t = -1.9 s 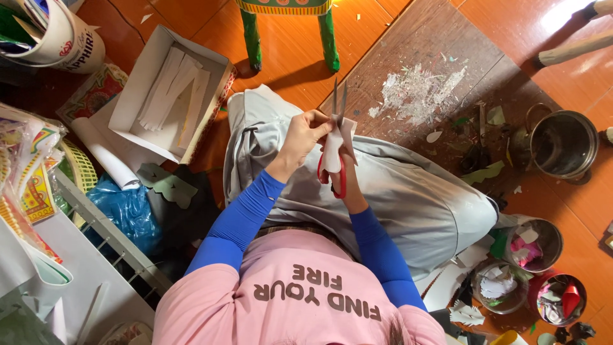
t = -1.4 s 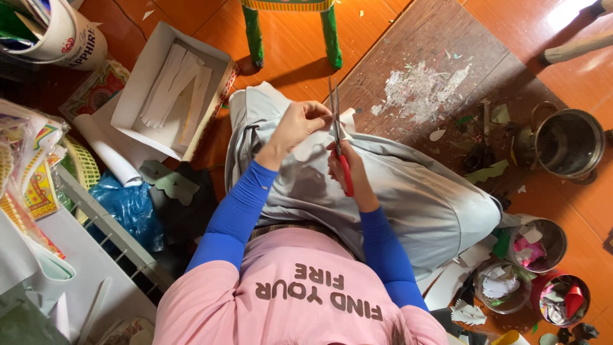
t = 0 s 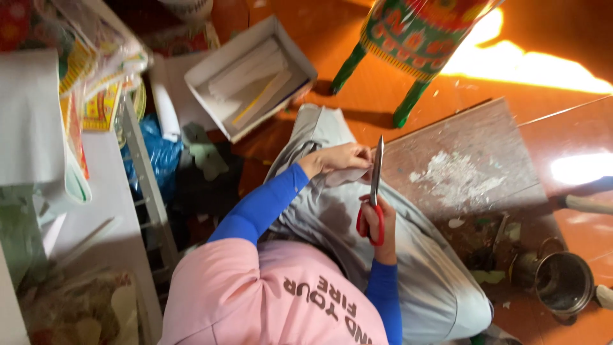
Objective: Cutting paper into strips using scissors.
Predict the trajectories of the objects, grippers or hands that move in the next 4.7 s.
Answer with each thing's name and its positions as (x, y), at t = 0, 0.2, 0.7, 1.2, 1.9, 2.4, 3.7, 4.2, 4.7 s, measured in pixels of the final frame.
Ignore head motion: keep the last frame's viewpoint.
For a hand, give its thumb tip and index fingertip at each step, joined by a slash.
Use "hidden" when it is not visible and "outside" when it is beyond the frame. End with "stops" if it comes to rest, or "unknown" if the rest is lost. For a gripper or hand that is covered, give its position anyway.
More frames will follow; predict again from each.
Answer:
red-handled scissors: (374, 195) (386, 196) (380, 200) (349, 191) (356, 190) (363, 189) (369, 188) stops
small white paper piece: (343, 175) (339, 144) (314, 79) (346, 163) (360, 166) (368, 165) (380, 164) (379, 158) (380, 163)
white paper offcut with shaped hole: (362, 171) (352, 132) (287, 53) (330, 49) stops
left hand: (370, 164)/(373, 165) (355, 122)/(357, 126) (322, 58)/(324, 63) (349, 151)/(353, 137) (364, 161)/(363, 150) (366, 166)/(364, 166) (377, 169)/(380, 159) stops
right hand: (366, 203)/(361, 201) (376, 203)/(371, 199) (370, 205)/(366, 201) (341, 203)/(339, 194) (345, 203)/(346, 199) (347, 201)/(348, 192) (355, 197)/(358, 192) stops

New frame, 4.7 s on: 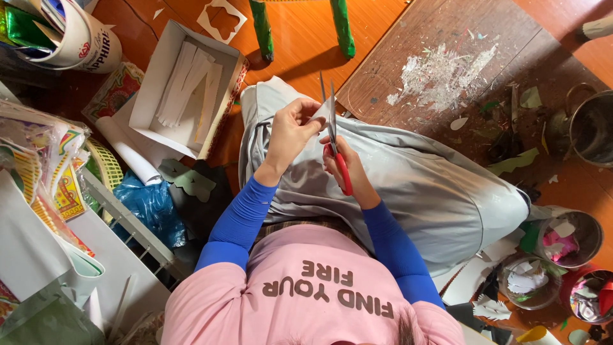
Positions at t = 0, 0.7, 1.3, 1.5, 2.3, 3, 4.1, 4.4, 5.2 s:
red-handled scissors: (333, 137) (330, 137) (330, 138) (331, 137) (333, 136) (332, 136) (339, 135) (339, 135) (350, 133)
small white paper piece: (325, 112) (319, 114) (319, 111) (321, 111) (322, 111) (322, 111) (327, 112) (328, 112) (298, 98)
left hand: (321, 118)/(321, 108) (320, 120)/(317, 111) (321, 117)/(317, 109) (321, 118)/(319, 108) (321, 117)/(320, 108) (322, 117)/(320, 107) (326, 119)/(326, 110) (325, 119)/(327, 110) (300, 94)/(299, 85)
right hand: (324, 157)/(322, 144) (321, 155)/(320, 144) (322, 155)/(320, 144) (322, 155)/(320, 143) (325, 155)/(322, 141) (325, 154)/(323, 142) (332, 155)/(331, 149) (332, 156)/(333, 150) (338, 150)/(337, 137)

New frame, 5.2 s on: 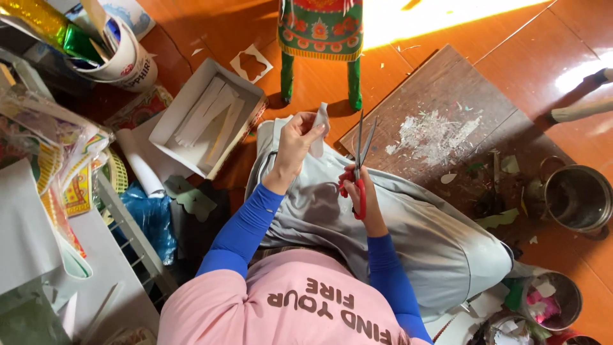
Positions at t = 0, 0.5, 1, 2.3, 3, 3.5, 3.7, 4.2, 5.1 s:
red-handled scissors: (358, 167) (370, 144) (367, 138) (336, 156) (333, 160) (336, 157) (338, 157) (343, 154) (344, 153)
small white paper piece: (320, 128) (336, 151) (337, 149) (329, 132) (324, 130) (327, 132) (331, 132) (337, 131) (342, 127)
left hand: (323, 126)/(322, 118) (340, 148)/(343, 141) (337, 149)/(341, 142) (329, 140)/(331, 139) (326, 135)/(326, 139) (329, 137)/(325, 142) (331, 138)/(328, 142) (333, 138)/(333, 139) (339, 136)/(336, 137)
right hand: (346, 181)/(346, 169) (348, 150)/(357, 138) (348, 151)/(356, 135) (330, 171)/(331, 164) (324, 175)/(324, 165) (327, 175)/(327, 163) (332, 175)/(330, 165) (335, 174)/(336, 165) (335, 167)/(340, 159)

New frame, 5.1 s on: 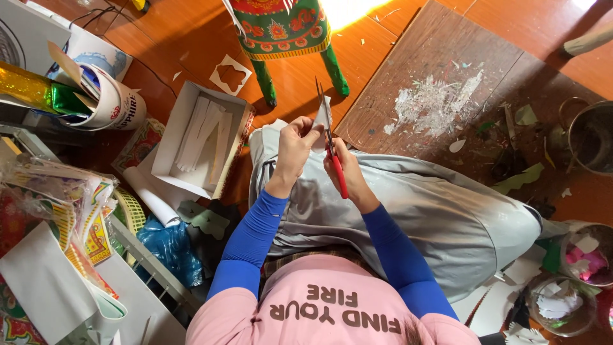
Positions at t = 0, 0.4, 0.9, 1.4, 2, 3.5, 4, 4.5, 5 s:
red-handled scissors: (330, 143) (331, 142) (330, 142) (331, 147) (345, 157) (365, 138) (368, 139) (383, 140) (378, 148)
small white paper piece: (322, 118) (322, 117) (322, 117) (323, 119) (324, 124) (343, 136) (343, 147) (349, 160) (349, 174)
left hand: (321, 127)/(319, 129) (320, 124)/(321, 125) (319, 126)/(318, 128) (320, 129)/(319, 130) (324, 128)/(326, 126) (344, 142)/(344, 134) (342, 145)/(341, 142) (342, 156)/(342, 157) (347, 166)/(348, 166)
right hand: (325, 159)/(328, 150) (325, 160)/(326, 152) (323, 163)/(322, 150) (325, 163)/(324, 154) (333, 167)/(336, 158) (344, 150)/(354, 135) (348, 152)/(358, 136) (358, 152)/(369, 136) (357, 158)/(368, 140)

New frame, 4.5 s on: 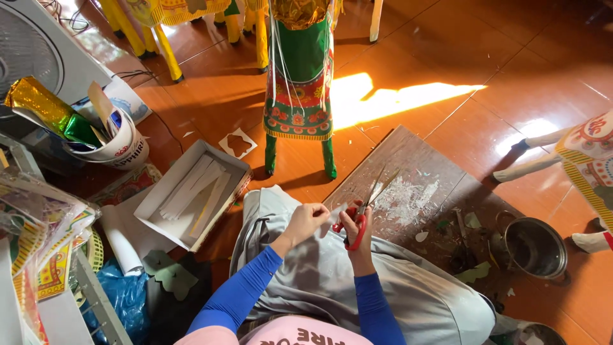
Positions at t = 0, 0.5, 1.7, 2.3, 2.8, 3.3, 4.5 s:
red-handled scissors: (365, 207) (359, 213) (388, 210) (387, 207) (387, 208) (389, 209) (391, 213)
small white paper piece: (333, 218) (331, 232) (353, 225) (352, 224) (352, 226) (355, 224) (358, 228)
left hand: (328, 214)/(327, 215) (331, 224)/(330, 225) (322, 212)/(317, 222) (324, 239)/(322, 241) (312, 297)/(304, 300) (284, 242)/(289, 240) (466, 113)/(464, 42)
right hand: (343, 213)/(353, 202) (340, 219)/(351, 205) (369, 215)/(379, 205) (367, 213)/(379, 203) (368, 211)/(378, 202) (372, 212)/(382, 203) (374, 214)/(383, 206)

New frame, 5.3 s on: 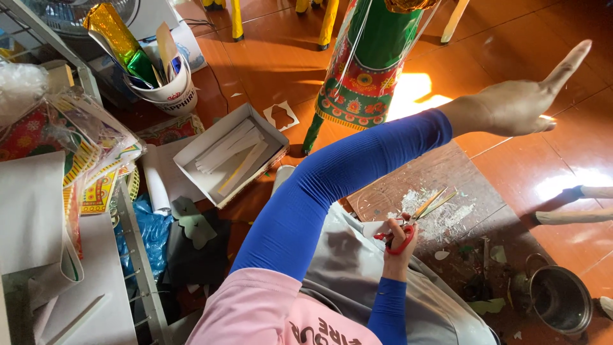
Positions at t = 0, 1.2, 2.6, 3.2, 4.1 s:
small white paper piece: (373, 228) (372, 226) (356, 233) (356, 233) (366, 231)
left hand: (554, 124)/(580, 42) (433, 194)/(431, 187) (364, 225)/(362, 223) (362, 226)/(361, 224) (354, 231)/(354, 230)
right hand: (392, 219)/(404, 213) (392, 217)/(404, 210) (378, 220)/(390, 211) (379, 220)/(389, 212) (387, 219)/(398, 213)

